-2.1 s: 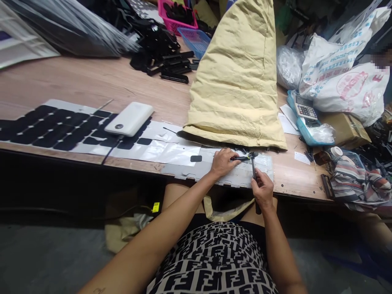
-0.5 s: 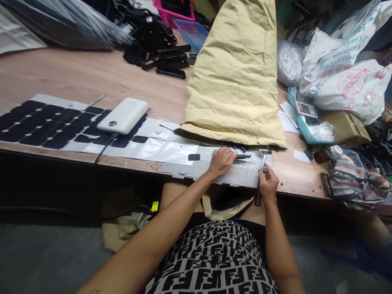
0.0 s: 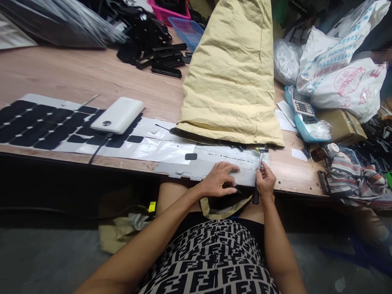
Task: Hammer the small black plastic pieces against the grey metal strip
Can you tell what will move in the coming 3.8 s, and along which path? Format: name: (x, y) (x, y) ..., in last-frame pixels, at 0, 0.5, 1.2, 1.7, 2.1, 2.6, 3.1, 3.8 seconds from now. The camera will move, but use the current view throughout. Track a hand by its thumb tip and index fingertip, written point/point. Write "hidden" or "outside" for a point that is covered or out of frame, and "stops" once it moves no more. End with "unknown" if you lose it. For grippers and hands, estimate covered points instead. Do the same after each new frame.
small hammer with black handle: (258, 172) (259, 173) (259, 173) (259, 172) (255, 175) (252, 175) (248, 176) (255, 175)
left hand: (237, 190)/(233, 188) (240, 149)/(235, 154) (235, 163)/(232, 160) (236, 160)/(236, 156) (236, 160)/(237, 156) (236, 159)/(238, 156) (236, 160)/(238, 155) (233, 153)/(233, 162)
right hand: (258, 170)/(261, 161) (258, 170)/(261, 161) (258, 171)/(261, 161) (257, 171)/(261, 161) (253, 177)/(253, 165) (251, 178)/(249, 166) (247, 179)/(244, 168) (254, 173)/(256, 163)

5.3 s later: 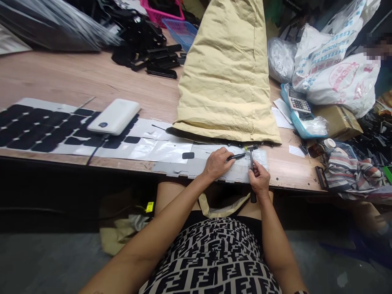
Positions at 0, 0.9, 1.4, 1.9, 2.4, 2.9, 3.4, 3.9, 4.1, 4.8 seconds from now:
small black plastic piece: (236, 157) (234, 154) (232, 153) (239, 151) (238, 152) (236, 187) hidden hidden hidden hidden
small black plastic piece: hidden hidden hidden hidden hidden hidden hidden (224, 144) (233, 154) (236, 156)
left hand: (233, 159)/(233, 157) (234, 157)/(234, 155) (234, 157)/(234, 155) (233, 151)/(233, 154) (231, 151)/(231, 157) (231, 184)/(233, 184) (232, 156)/(226, 159) (229, 147)/(226, 148) (229, 158)/(227, 158) (237, 158)/(237, 156)
right hand: (251, 170)/(252, 160) (249, 174)/(247, 163) (245, 175)/(242, 164) (256, 166)/(259, 158) (255, 168)/(258, 158) stops

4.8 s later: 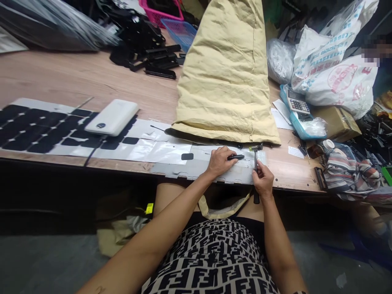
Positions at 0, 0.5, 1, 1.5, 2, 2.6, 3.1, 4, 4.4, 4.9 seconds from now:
small hammer with black handle: (256, 171) (251, 175) (248, 175) (259, 172) (259, 172) (259, 172) (259, 172) (259, 172) (259, 173) (255, 174)
small black plastic piece: (236, 157) (236, 156) (234, 156) (238, 156) (238, 160) (234, 191) hidden hidden hidden hidden
left hand: (236, 159)/(236, 156) (237, 157)/(238, 156) (236, 157)/(238, 155) (234, 153)/(234, 159) (235, 157)/(233, 164) (233, 191)/(234, 189) (243, 153)/(240, 148) (240, 161)/(239, 157) (239, 158)/(240, 156) (239, 157)/(240, 156)
right hand: (255, 171)/(256, 160) (251, 178)/(249, 167) (248, 177)/(245, 167) (257, 171)/(260, 162) (258, 171)/(259, 161) (258, 171)/(259, 162) (258, 171)/(259, 161) (257, 171)/(259, 161) (257, 173)/(258, 162) (254, 175)/(253, 164)

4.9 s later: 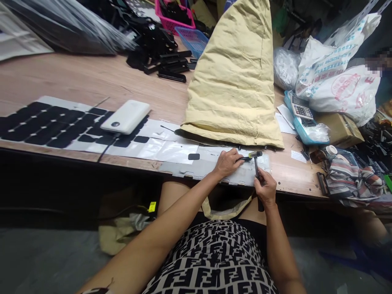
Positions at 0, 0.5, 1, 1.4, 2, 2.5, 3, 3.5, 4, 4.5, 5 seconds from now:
small black plastic piece: (244, 159) (244, 159) (244, 157) (242, 184) hidden hidden hidden hidden hidden hidden hidden
small black plastic piece: hidden hidden hidden hidden (239, 148) (240, 159) (242, 157) stops
left hand: (242, 160)/(243, 158) (242, 159)/(243, 158) (239, 155)/(238, 163) (240, 183)/(240, 182) (243, 149)/(237, 150) (238, 163)/(236, 161) (241, 159)/(243, 157) (241, 158)/(243, 156) (241, 157)/(242, 156) (239, 155)/(238, 161) (239, 156)/(237, 164)
right hand: (257, 178)/(256, 167) (260, 174)/(261, 165) (260, 172)/(263, 164) (260, 173)/(262, 163) (261, 173)/(262, 163) (260, 173)/(263, 163) (260, 174)/(261, 164) (255, 177)/(254, 166) (259, 173)/(261, 163) (263, 170)/(265, 162) (263, 171)/(265, 161)

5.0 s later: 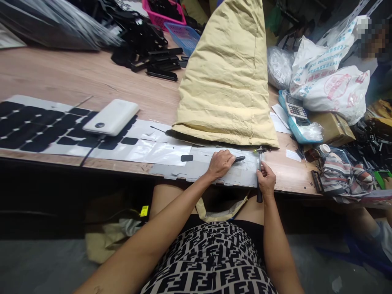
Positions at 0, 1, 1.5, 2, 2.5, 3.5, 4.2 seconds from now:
small black plastic piece: hidden hidden (214, 142) (236, 158) (238, 157) (239, 157) (233, 188)
left hand: (234, 156)/(232, 164) (230, 173)/(229, 167) (218, 146)/(216, 146) (236, 161)/(235, 158) (238, 159)/(238, 157) (239, 158)/(239, 158) (232, 190)/(233, 188)

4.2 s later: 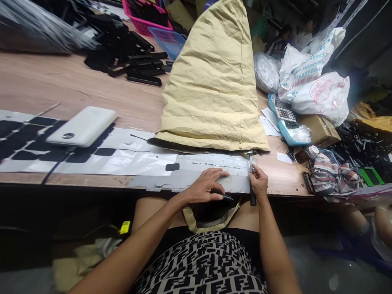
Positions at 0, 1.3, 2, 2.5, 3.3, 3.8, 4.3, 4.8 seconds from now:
small hammer with black handle: (252, 176) (252, 175) (250, 176) (243, 178) (251, 177) stops
small black plastic piece: hidden (209, 156) (228, 162) (227, 162) (230, 161) (229, 180) hidden hidden
left hand: (223, 197)/(224, 195) (211, 160)/(208, 158) (228, 164)/(228, 162) (227, 164)/(228, 162) (226, 162)/(227, 163) (226, 177)/(226, 180) (220, 188)/(220, 185) (218, 149)/(217, 138)
right hand: (250, 173)/(251, 164) (250, 172)/(251, 164) (249, 177)/(249, 166) (244, 181)/(241, 170) (249, 173)/(251, 164) (248, 173)/(250, 165) stops

